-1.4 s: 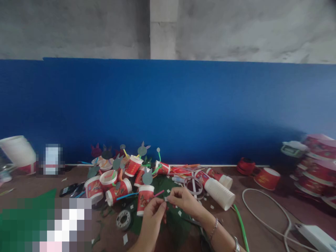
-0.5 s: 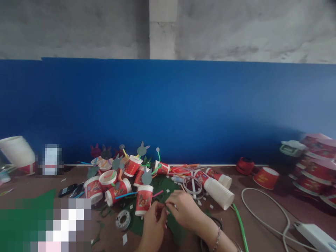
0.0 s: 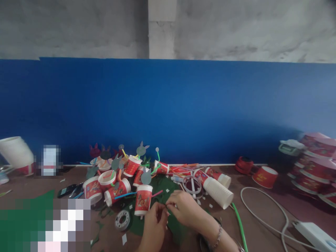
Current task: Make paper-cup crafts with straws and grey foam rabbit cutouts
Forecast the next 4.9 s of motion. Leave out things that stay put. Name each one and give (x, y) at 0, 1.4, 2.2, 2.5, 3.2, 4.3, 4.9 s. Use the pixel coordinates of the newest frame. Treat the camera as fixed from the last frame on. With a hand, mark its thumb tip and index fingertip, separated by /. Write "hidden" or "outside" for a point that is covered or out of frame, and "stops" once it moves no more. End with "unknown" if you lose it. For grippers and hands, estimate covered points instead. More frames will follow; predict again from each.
small glue tube: (177, 179) (175, 179) (171, 200) (171, 200) hidden (178, 178) (178, 178)
small grey foam circle: (165, 206) hidden hidden hidden (161, 196) (168, 190) (161, 187)
left hand: (166, 207)/(166, 215) (167, 210)/(167, 216) (164, 207)/(165, 211) (164, 208)/(165, 212) (161, 199)/(160, 206) (162, 199)/(163, 201) (141, 198)/(132, 194)
right hand: (170, 205)/(169, 213) (180, 182)/(176, 178) (177, 202)/(173, 200) (176, 200)/(171, 199) (170, 203)/(162, 198) (166, 192)/(169, 193) (162, 187)/(164, 189)

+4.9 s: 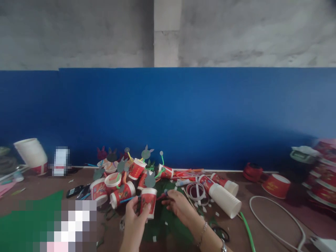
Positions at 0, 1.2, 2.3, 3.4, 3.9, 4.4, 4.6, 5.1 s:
red paper cup with grey rabbit and pink straw: (148, 203) (160, 201) (160, 202) stops
small grey foam circle: (165, 192) (176, 181) (176, 183) (177, 186) stops
left hand: (146, 201)/(137, 198) (164, 202)/(150, 190) (164, 203)/(150, 190) (166, 204)/(152, 191) (166, 205)/(154, 191) (165, 204)/(150, 190) (166, 205)/(152, 191) (166, 206)/(153, 191)
right hand: (166, 191)/(169, 194) (177, 180)/(180, 184) (176, 184)/(181, 186) (178, 188)/(181, 184) (179, 192)/(179, 183) (175, 186)/(174, 183) (175, 187)/(177, 194) (175, 187)/(177, 194)

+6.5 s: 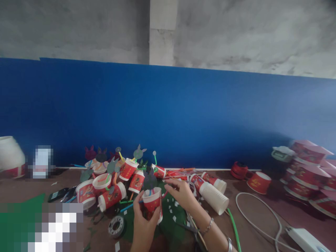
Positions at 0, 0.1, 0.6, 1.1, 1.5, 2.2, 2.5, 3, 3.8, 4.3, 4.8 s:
red paper cup with grey rabbit and pink straw: (152, 203) (152, 203) (155, 205) (157, 203) (155, 205) (155, 204) (150, 201) (148, 199) (149, 195) stops
thin white roll of double-sided tape: hidden hidden hidden hidden hidden hidden hidden hidden (170, 179) (170, 184) (169, 186)
left hand: (156, 205)/(142, 191) (155, 204)/(142, 191) (159, 208)/(146, 192) (159, 207)/(148, 190) (158, 209)/(148, 190) (158, 208)/(149, 191) (154, 201)/(141, 187) (148, 202)/(139, 191) (166, 197)/(167, 179) (160, 193)/(162, 182) (164, 199)/(167, 190)
right hand: (166, 186)/(164, 182) (165, 187)/(164, 186) (167, 187)/(167, 194) (166, 187)/(163, 189) (164, 186)/(162, 188) (165, 186)/(162, 191) (172, 184)/(167, 179) (185, 188)/(183, 188) (171, 185)/(171, 188) (175, 189)/(172, 189) (172, 192)/(171, 193)

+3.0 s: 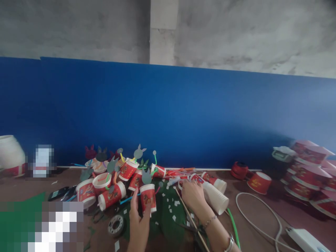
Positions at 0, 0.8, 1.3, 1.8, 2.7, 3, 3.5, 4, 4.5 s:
thin white roll of double-sided tape: hidden (171, 179) (170, 183) (169, 185) (170, 192) (171, 193) (170, 195) (168, 196) (174, 186)
left hand: (148, 201)/(139, 190) (166, 196)/(168, 179) (160, 193)/(162, 182) (164, 198)/(167, 190) (163, 202)/(161, 187) (165, 203)/(168, 201) (165, 204)/(167, 203) (163, 203)/(166, 205) (158, 199)/(160, 201)
right hand: (185, 188)/(183, 188) (171, 184)/(171, 187) (175, 188)/(172, 189) (172, 191)/(171, 192) (173, 196)/(171, 197) (174, 199)/(172, 198) (174, 200)/(171, 199) (173, 200)/(168, 200) (171, 192)/(169, 195)

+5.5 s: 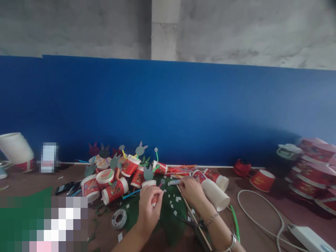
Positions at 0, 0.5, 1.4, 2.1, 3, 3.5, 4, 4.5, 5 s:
red paper cup with grey rabbit and pink straw: (150, 193) (152, 197) (132, 194) (133, 199) (126, 195) (125, 196) (126, 196) (140, 218) (143, 223)
small grey foam circle: (163, 181) (164, 183) (149, 173) (151, 180) (144, 176) (144, 176) (144, 177) (159, 201) (161, 208)
left hand: (160, 194)/(162, 197) (152, 182)/(154, 184) (132, 174)/(132, 174) (134, 182)/(134, 182) (128, 176)/(125, 176) (127, 175)/(125, 176) (128, 176)/(125, 177) (146, 189)/(146, 192) (149, 196)/(151, 197)
right hand: (183, 185)/(181, 187) (162, 206)/(157, 201) (160, 211)/(155, 195) (175, 216)/(169, 198) (167, 219)/(163, 213) (159, 237)/(160, 244) outside (187, 234)/(181, 224) (184, 240)/(177, 227)

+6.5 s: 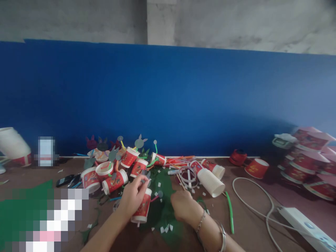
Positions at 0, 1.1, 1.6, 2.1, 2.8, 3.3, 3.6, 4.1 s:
left hand: (147, 182)/(148, 183) (152, 193)/(158, 191) (155, 187)/(155, 191) (155, 188)/(154, 192) (153, 189)/(154, 192) (151, 183)/(147, 185) (158, 184)/(153, 193) (158, 184)/(156, 191)
right hand: (181, 213)/(175, 208) (162, 191)/(165, 189) (162, 189)/(163, 187) (162, 191)/(163, 189) (160, 190)/(160, 193) (159, 187)/(159, 191) (156, 184)/(159, 188) (159, 176)/(165, 187)

